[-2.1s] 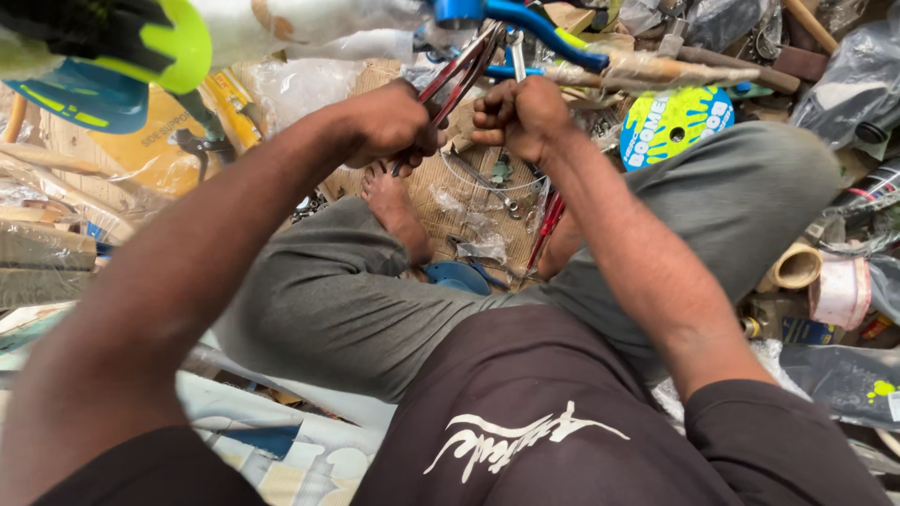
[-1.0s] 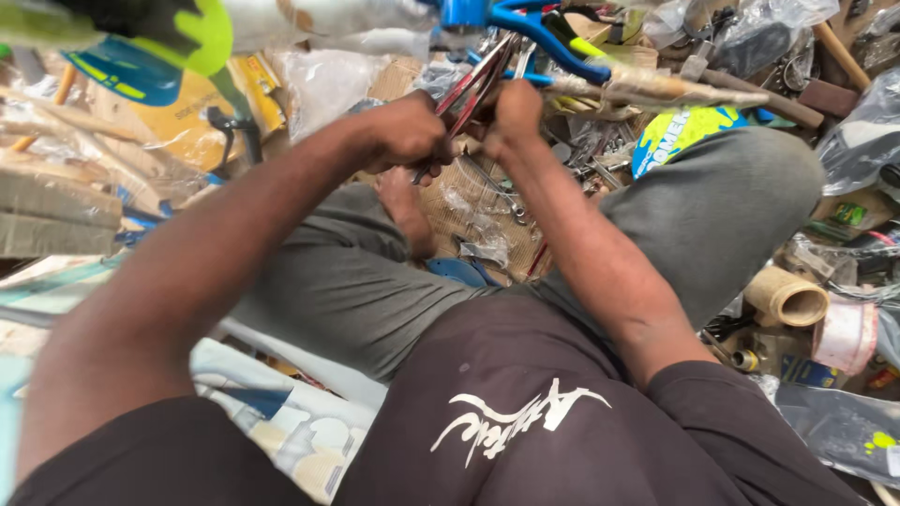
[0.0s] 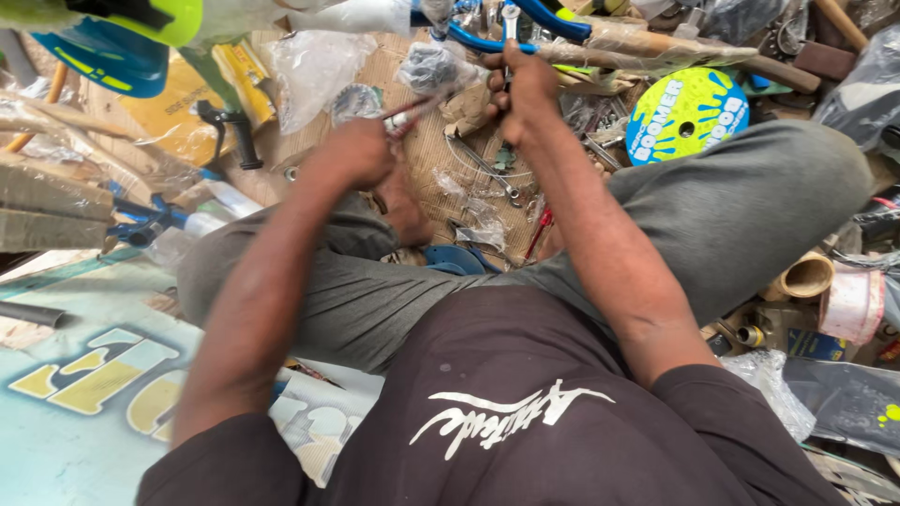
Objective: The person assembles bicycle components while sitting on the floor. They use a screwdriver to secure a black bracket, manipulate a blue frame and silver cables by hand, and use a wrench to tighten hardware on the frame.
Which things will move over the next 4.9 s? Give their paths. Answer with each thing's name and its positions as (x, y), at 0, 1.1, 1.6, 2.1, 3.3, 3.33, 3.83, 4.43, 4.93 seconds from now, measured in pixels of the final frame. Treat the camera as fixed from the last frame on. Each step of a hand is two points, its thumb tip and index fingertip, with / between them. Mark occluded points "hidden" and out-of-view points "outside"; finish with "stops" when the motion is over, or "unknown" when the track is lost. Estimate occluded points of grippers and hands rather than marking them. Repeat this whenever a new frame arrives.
red-handled pliers: (413, 108) (465, 196) stops
silver wrench: (509, 31) (452, 59) (457, 49) (465, 56) hidden hidden (507, 125) (512, 108) (516, 95)
blue bicycle frame: (436, 8) (436, 8) (436, 8) (436, 8) (436, 8) (436, 8) (436, 8) (436, 8) outside
left hand: (387, 152)/(379, 149) (469, 95)/(468, 93) (460, 105)/(458, 110) (506, 93)/(514, 77) (490, 115)/(481, 108) (490, 114)/(479, 110) (504, 51)/(491, 59) (543, 38)/(539, 36) (570, 43)/(564, 26)
right hand: (510, 42)/(488, 61) (448, 87)/(450, 96) (453, 78)/(456, 94) (461, 91)/(459, 99) (480, 92)/(472, 88) (481, 94)/(471, 91) (522, 125)/(522, 143) (540, 103)/(535, 105) (514, 102)/(510, 106)

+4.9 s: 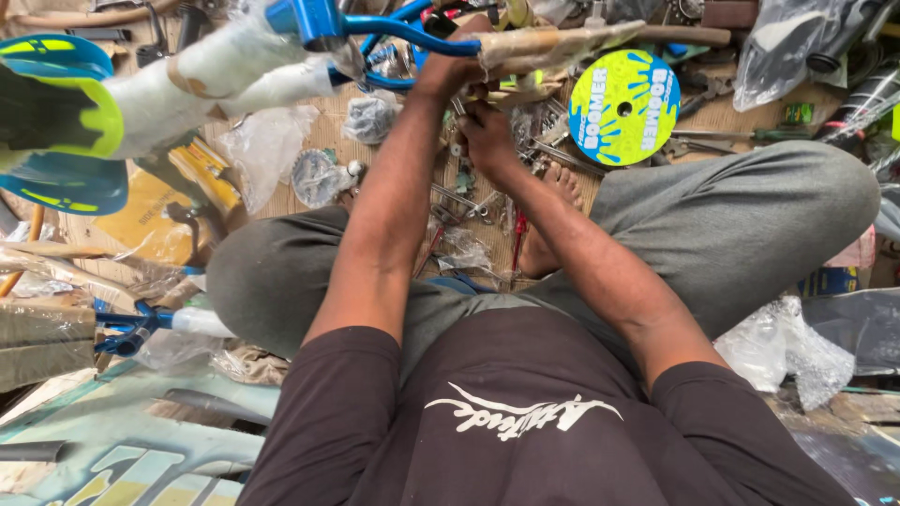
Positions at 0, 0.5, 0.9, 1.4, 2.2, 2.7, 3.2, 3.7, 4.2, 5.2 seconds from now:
silver wrench: (458, 110) hidden hidden hidden hidden hidden hidden (405, 134) (408, 96) (427, 67)
blue bicycle frame: (318, 22) outside outside outside (341, 26) (352, 39) (352, 35) (367, 28) (354, 25) (364, 19)
left hand: (496, 51)/(487, 38) (515, 55)/(507, 43) (520, 16)/(504, 18) outside/(499, 25) (506, 38)/(505, 24) (495, 51)/(497, 52) (507, 52)/(501, 44) (543, 52)/(532, 24) (556, 41)/(538, 25) (559, 46)/(539, 28)
right hand: (459, 116)/(456, 121) (406, 124)/(413, 112) (474, 81)/(465, 81) (468, 64)/(470, 84) (465, 81)/(468, 85) (470, 122)/(468, 121) (445, 127)/(441, 118) (400, 145)/(403, 138) (400, 112)/(399, 102) (414, 88)/(413, 82)

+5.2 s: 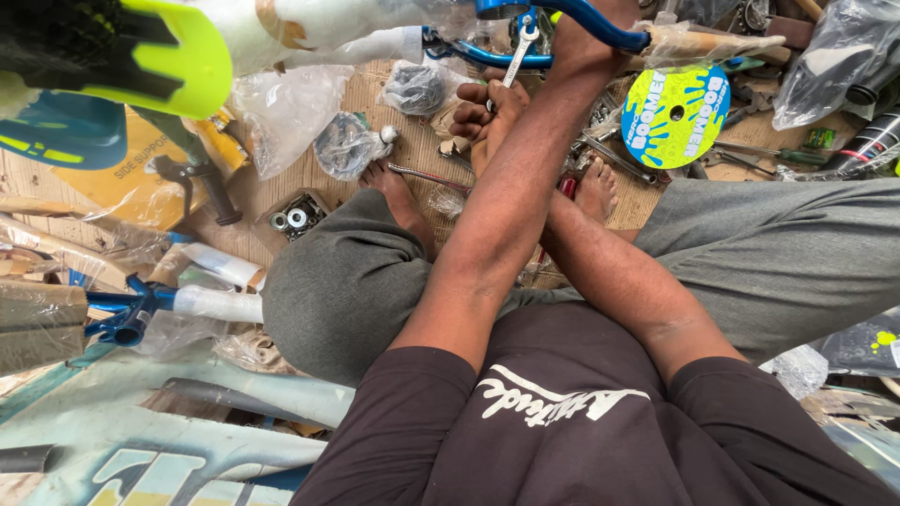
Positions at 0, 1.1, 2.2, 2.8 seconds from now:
left hand: (644, 56)/(623, 31) (630, 29)/(610, 27) (618, 21)/(608, 22) (614, 13)/(606, 21)
right hand: (497, 85)/(491, 76) (527, 60)/(499, 79) stops

